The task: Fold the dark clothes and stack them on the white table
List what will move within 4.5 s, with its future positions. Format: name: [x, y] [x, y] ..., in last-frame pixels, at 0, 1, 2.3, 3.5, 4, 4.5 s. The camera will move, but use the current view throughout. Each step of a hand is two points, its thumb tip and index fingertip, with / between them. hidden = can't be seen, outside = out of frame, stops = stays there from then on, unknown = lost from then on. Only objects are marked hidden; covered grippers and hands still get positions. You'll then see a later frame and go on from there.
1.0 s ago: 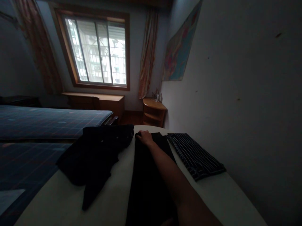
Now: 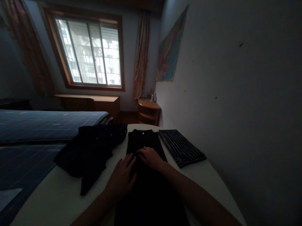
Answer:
black sleeveless top: [147, 179] [148, 171] [147, 181] [144, 188] [145, 201] [147, 199]
left hand: [134, 174]/[137, 159] [142, 203]/[154, 180] [141, 191]/[152, 188] outside outside outside
right hand: [139, 155]/[137, 153] [154, 133]/[151, 131] [141, 165]/[140, 154] outside/[151, 219] outside outside

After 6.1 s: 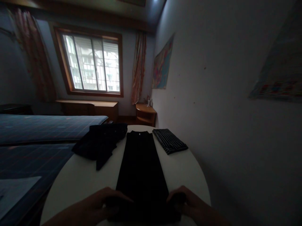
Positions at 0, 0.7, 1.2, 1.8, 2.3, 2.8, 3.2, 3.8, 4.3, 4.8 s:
black sleeveless top: [141, 173] [141, 161] [141, 161] [140, 158] [140, 164] [141, 177] [141, 178] [141, 174] [141, 167] [141, 166]
left hand: [116, 209]/[125, 200] [131, 141]/[133, 142] [132, 141]/[133, 141] [128, 184]/[135, 175] [123, 194]/[126, 197] unknown
right hand: [173, 196]/[169, 195] [154, 143]/[152, 145] [152, 145]/[151, 141] [153, 182]/[149, 170] [156, 191]/[153, 192] outside [151, 172]/[150, 165] [153, 173]/[151, 168] [151, 144]/[149, 141] [149, 140]/[146, 138]

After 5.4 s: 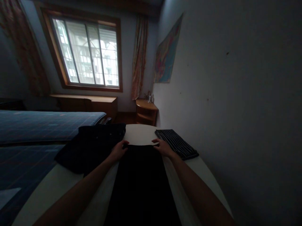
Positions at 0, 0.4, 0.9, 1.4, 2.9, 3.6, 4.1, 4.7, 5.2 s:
black sleeveless top: [143, 182] [142, 186] [141, 190] [141, 186] [142, 203] [143, 206] [143, 202] [144, 197] [144, 195]
left hand: [127, 148]/[129, 143] [131, 161]/[130, 150] [129, 173]/[131, 163] [127, 172]/[131, 164] [134, 190]/[142, 181] [134, 208]/[140, 192] [131, 170]/[132, 165] [131, 165]/[133, 158] [130, 156]/[133, 151]
right hand: [155, 146]/[151, 141] [159, 150]/[157, 142] [149, 174]/[150, 161] [137, 192]/[135, 174] [145, 201]/[141, 187] [148, 213]/[142, 188] [152, 167]/[151, 163] [153, 164]/[154, 157] [156, 157]/[155, 150]

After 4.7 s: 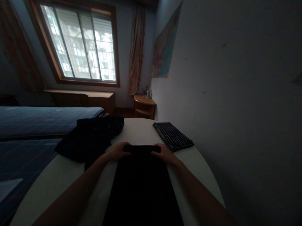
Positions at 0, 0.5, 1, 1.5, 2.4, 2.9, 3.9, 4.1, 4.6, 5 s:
black sleeveless top: [143, 182] [143, 179] [143, 182] [142, 205] [143, 208] [142, 201] [140, 202] [141, 202] [142, 201] [142, 199]
left hand: [130, 154]/[132, 148] [129, 145]/[131, 141] [127, 148]/[132, 142] [114, 189]/[126, 179] [125, 212]/[134, 200] [140, 194]/[137, 171] [139, 189]/[139, 170] [133, 186]/[130, 167] [125, 178]/[128, 167] [125, 166]/[130, 164]
right hand: [151, 153]/[152, 147] [154, 146]/[153, 140] [159, 149]/[156, 139] [173, 194]/[159, 181] outside/[160, 219] [145, 190]/[148, 170] [138, 202]/[138, 175] [147, 194]/[148, 174] [152, 174]/[150, 170] [145, 171]/[148, 169]

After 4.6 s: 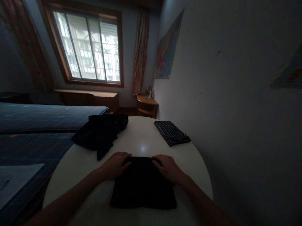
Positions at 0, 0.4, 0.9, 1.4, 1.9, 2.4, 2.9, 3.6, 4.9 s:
black sleeveless top: [143, 181] [144, 178] [152, 157] [151, 156] [153, 156] [155, 150] [159, 130] [170, 127] [171, 129]
left hand: [130, 164]/[132, 156] [130, 154]/[134, 153] [143, 146]/[147, 141] [145, 167]/[145, 153] [141, 160]/[140, 148] [137, 155]/[134, 147] stops
right hand: [153, 161]/[151, 158] [146, 159]/[150, 158] [154, 146]/[157, 150] [157, 147]/[159, 148] [160, 147]/[159, 141] [161, 142]/[158, 136] [161, 124]/[157, 120] [172, 120]/[170, 117] [165, 126]/[167, 124]

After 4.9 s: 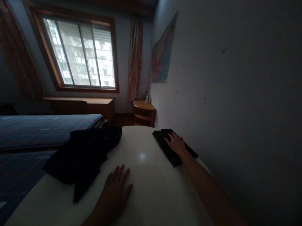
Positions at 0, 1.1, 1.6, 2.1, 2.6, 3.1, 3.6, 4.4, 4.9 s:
dark navy garment: [83, 156] [84, 156] [88, 157] [100, 157] [119, 192] [122, 181] [119, 207] [126, 205] [133, 219]
left hand: [130, 184]/[129, 170] [106, 143]/[105, 134] [93, 133]/[95, 128] [116, 132]/[122, 125] [131, 164]/[132, 161] [92, 169]/[98, 161] [124, 198]/[136, 178] [120, 176]/[124, 172] [126, 187]/[126, 195]
right hand: [165, 138]/[168, 134] [148, 168]/[151, 158] [148, 169]/[150, 159] [145, 170]/[153, 149] [146, 184]/[145, 178] [153, 176]/[152, 169] [149, 203]/[146, 161] [156, 178]/[157, 156] [155, 180]/[147, 174]

